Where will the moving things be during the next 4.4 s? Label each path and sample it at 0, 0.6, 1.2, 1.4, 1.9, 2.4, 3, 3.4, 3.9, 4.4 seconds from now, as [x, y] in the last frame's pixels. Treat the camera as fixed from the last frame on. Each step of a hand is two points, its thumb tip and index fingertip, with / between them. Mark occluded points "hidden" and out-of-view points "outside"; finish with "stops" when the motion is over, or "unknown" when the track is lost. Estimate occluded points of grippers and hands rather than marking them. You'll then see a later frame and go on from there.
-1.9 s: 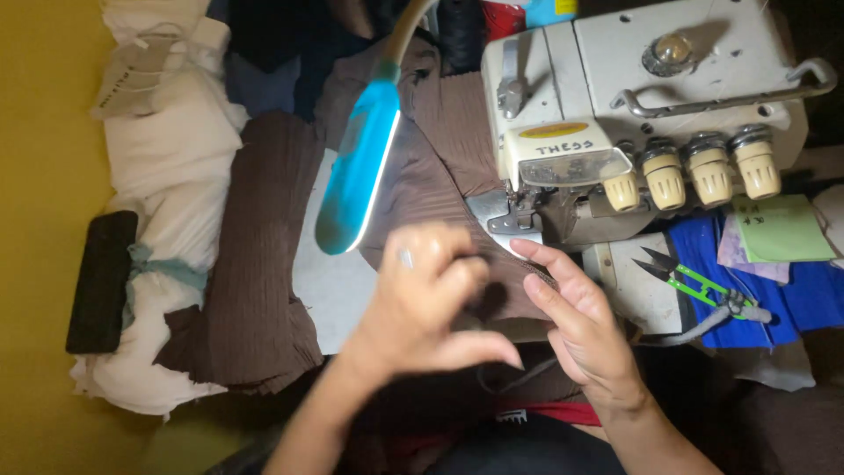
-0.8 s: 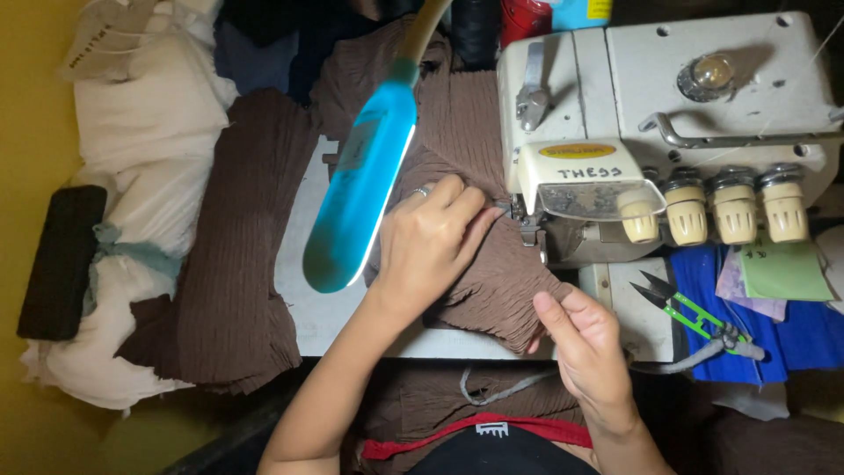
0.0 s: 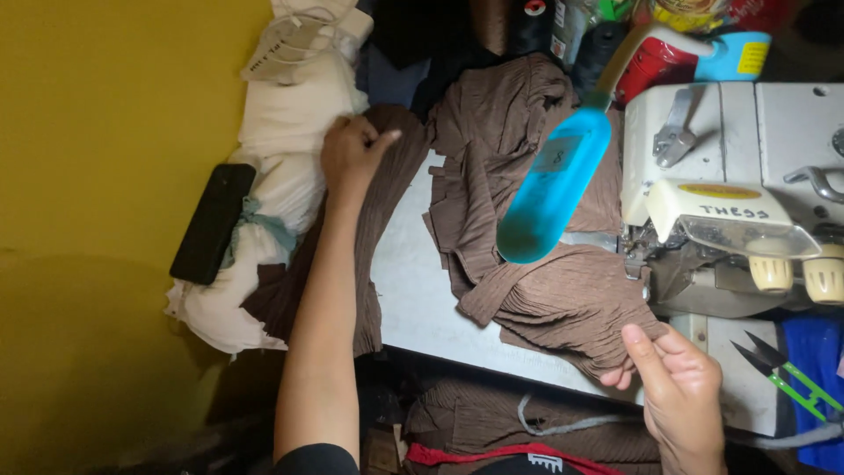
brown ribbed garment: [554, 290] [556, 296] [548, 295] [543, 287] [546, 294] [555, 297] [554, 301] [553, 281] [539, 280] [539, 279]
brown ribbed fabric strip: [367, 224] [391, 226] [608, 309] [595, 312] [593, 310] [600, 312] [598, 316] [607, 300] [594, 306] [593, 304]
left hand: [396, 133]/[372, 140] [461, 198]/[449, 195] [638, 286]/[600, 285] [653, 312]/[626, 292] [625, 268]/[583, 275] [615, 266]/[610, 267] [609, 267]/[613, 263] [638, 331]/[668, 308] [605, 344]/[641, 335] [629, 364]/[653, 340]
right hand: [630, 332]/[622, 353] [655, 338]/[637, 373] [650, 337]/[622, 352] [620, 335]/[616, 344] [621, 335]/[616, 349] [614, 340]/[616, 353] [636, 339]/[621, 337] [658, 326]/[629, 338] [636, 369]/[630, 358] [654, 360]/[638, 375]

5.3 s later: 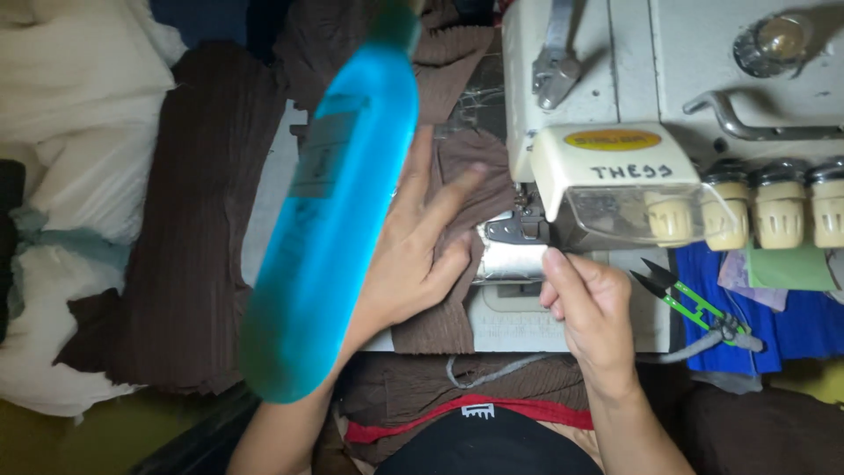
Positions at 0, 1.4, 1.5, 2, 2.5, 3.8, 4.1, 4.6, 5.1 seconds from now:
brown ribbed garment: [442, 211] [482, 267] [469, 250] [450, 249] [456, 274] [434, 229] [436, 240] [447, 261] [447, 259]
brown ribbed fabric strip: [195, 218] [195, 218] [195, 218] [195, 218] [195, 218] [195, 218] [195, 218] [233, 213] [172, 208]
left hand: [463, 233]/[482, 171] [357, 258]/[386, 177] [485, 346]/[479, 236] [489, 305]/[461, 235] [438, 189]/[402, 231] [506, 304]/[528, 245] [506, 306]/[524, 245] [244, 76]/[190, 80] [56, 49]/[85, 35]
right hand: [552, 256]/[542, 306] [593, 301]/[467, 278] [596, 319]/[478, 271] [498, 320]/[461, 324] [501, 334]/[509, 315] [528, 298]/[555, 259] [541, 303]/[547, 301] [537, 300]/[538, 286] [532, 311]/[537, 289]

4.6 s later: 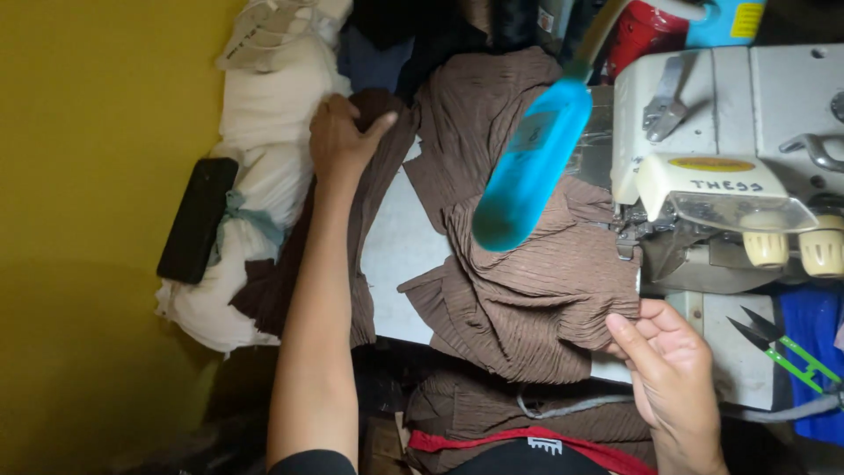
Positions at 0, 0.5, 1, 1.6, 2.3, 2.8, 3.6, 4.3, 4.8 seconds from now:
brown ribbed garment: [534, 277] [537, 276] [563, 230] [565, 229] [556, 234] [547, 222] [540, 228] [540, 230] [549, 193]
brown ribbed fabric strip: [359, 218] [320, 206] [481, 290] [494, 311] [487, 295] [491, 290] [485, 300] [487, 299] [480, 269]
left hand: [392, 116]/[354, 116] [287, 90]/[301, 82] [590, 302]/[589, 281] [616, 291]/[613, 293] [617, 255]/[597, 252] [615, 247]/[598, 247] [588, 316]/[616, 310] [601, 349]/[613, 330] [577, 253]/[597, 248]
right hand: [616, 323]/[618, 311] [611, 335]/[617, 315] [615, 333]/[612, 313] [622, 331]/[613, 313] [602, 322]/[610, 344] [607, 325]/[610, 320] [629, 335]/[620, 317] [619, 335]/[611, 350] [623, 279]/[621, 329]

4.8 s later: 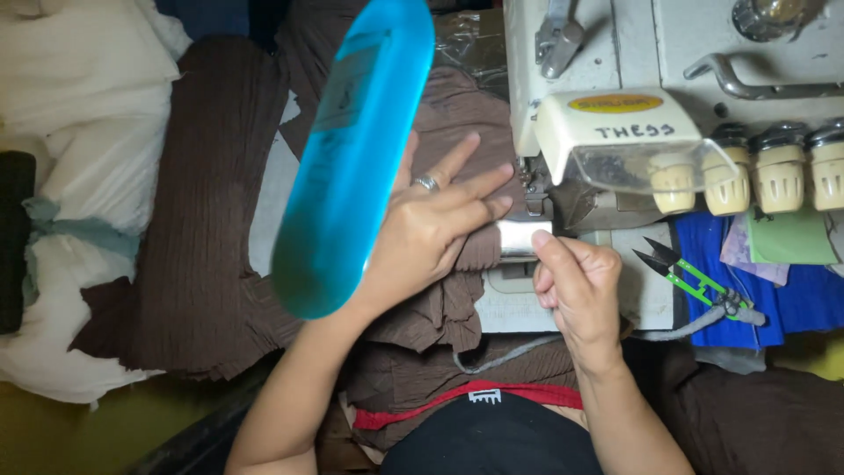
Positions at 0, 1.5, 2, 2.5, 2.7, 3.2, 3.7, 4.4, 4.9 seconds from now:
brown ribbed garment: [442, 152] hidden outside stops
brown ribbed garment: hidden [691, 461] [721, 467] [420, 328] [481, 253] [442, 234] [424, 234] [432, 279] [468, 266]
left hand: [486, 217]/[507, 207] [485, 326]/[493, 313] outside/[699, 445] [355, 216]/[301, 240] [510, 327]/[506, 240] [507, 378]/[476, 361] [541, 421]/[514, 354] [446, 346]/[452, 349] [506, 190]/[478, 208]
right hand: [538, 235]/[542, 289] [716, 437]/[715, 455] outside [523, 370]/[519, 364] [523, 290]/[525, 245] [527, 289]/[522, 271] [516, 326]/[511, 289] [559, 311]/[512, 304] [518, 289]/[544, 316]

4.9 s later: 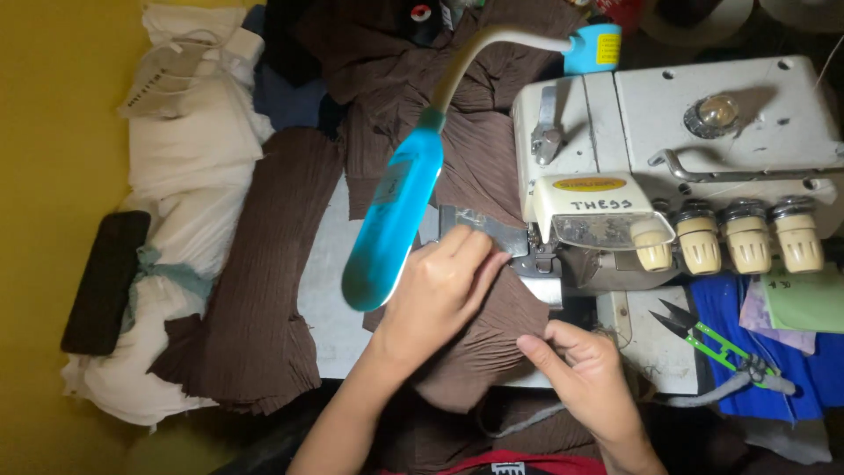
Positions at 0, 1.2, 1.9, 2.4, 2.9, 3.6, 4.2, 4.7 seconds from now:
brown ribbed garment: [475, 317] [468, 302] [460, 296] [456, 311] [437, 296] [444, 301] [442, 302] [434, 287]
brown ribbed fabric strip: [266, 264] [266, 264] [281, 255] [249, 277] [494, 312] [493, 319] [493, 315] [491, 299]
left hand: [502, 253]/[479, 267] [426, 341]/[391, 242] [272, 162]/[270, 167] [246, 187]/[252, 179] [507, 274]/[480, 287] [512, 276]/[492, 277] [496, 257]/[491, 270] [510, 329]/[538, 310]
right hand: [523, 342]/[548, 369] [540, 332]/[579, 313] [551, 318]/[547, 321] [535, 338]/[534, 326] [547, 336]/[539, 319] [533, 336]/[531, 348] [548, 328]/[547, 328] [567, 328]/[552, 324]

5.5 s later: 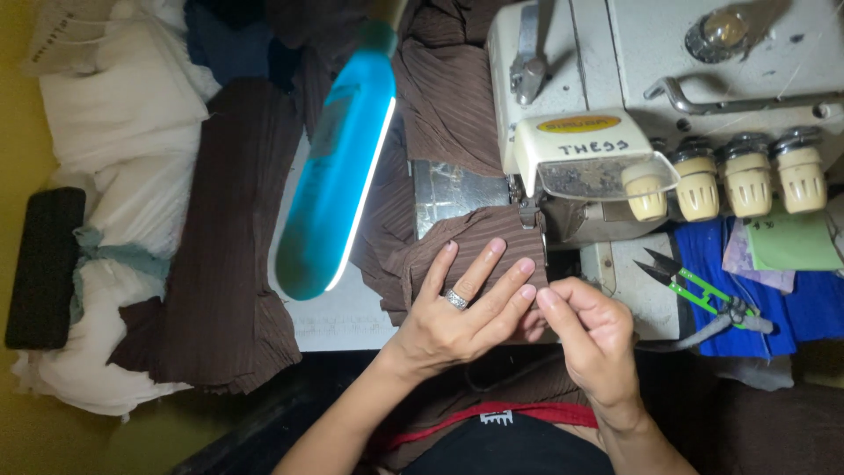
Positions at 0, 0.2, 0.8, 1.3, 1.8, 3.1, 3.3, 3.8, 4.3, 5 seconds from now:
brown ribbed garment: [409, 257] [405, 254] [442, 196] [429, 265] [421, 289] [474, 268] [474, 256] [487, 248] [469, 264] [465, 265]
brown ribbed fabric strip: [468, 264] [465, 259] [390, 295] [324, 251] [339, 217] [334, 216] [335, 204] stops
brown ribbed fabric strip: [227, 231] [227, 231] [227, 231] [227, 231] [227, 231] [227, 231] [227, 231] [227, 231] [236, 229] [152, 195]
left hand: [526, 316]/[530, 291] [501, 296]/[524, 279] [485, 244]/[434, 157] [226, 265]/[224, 234] [342, 287]/[361, 258] [489, 244]/[472, 250] [476, 218]/[457, 231] [488, 191]/[466, 207] [249, 107]/[218, 112] [43, 155]/[35, 140]
right hand: [544, 295]/[530, 312] [542, 292]/[535, 316] [545, 269]/[534, 305] [462, 356]/[454, 326] [449, 383]/[481, 394] [492, 336]/[498, 323] [518, 301]/[507, 279] [534, 286]/[520, 257] [525, 293]/[514, 265] [527, 289]/[516, 259]

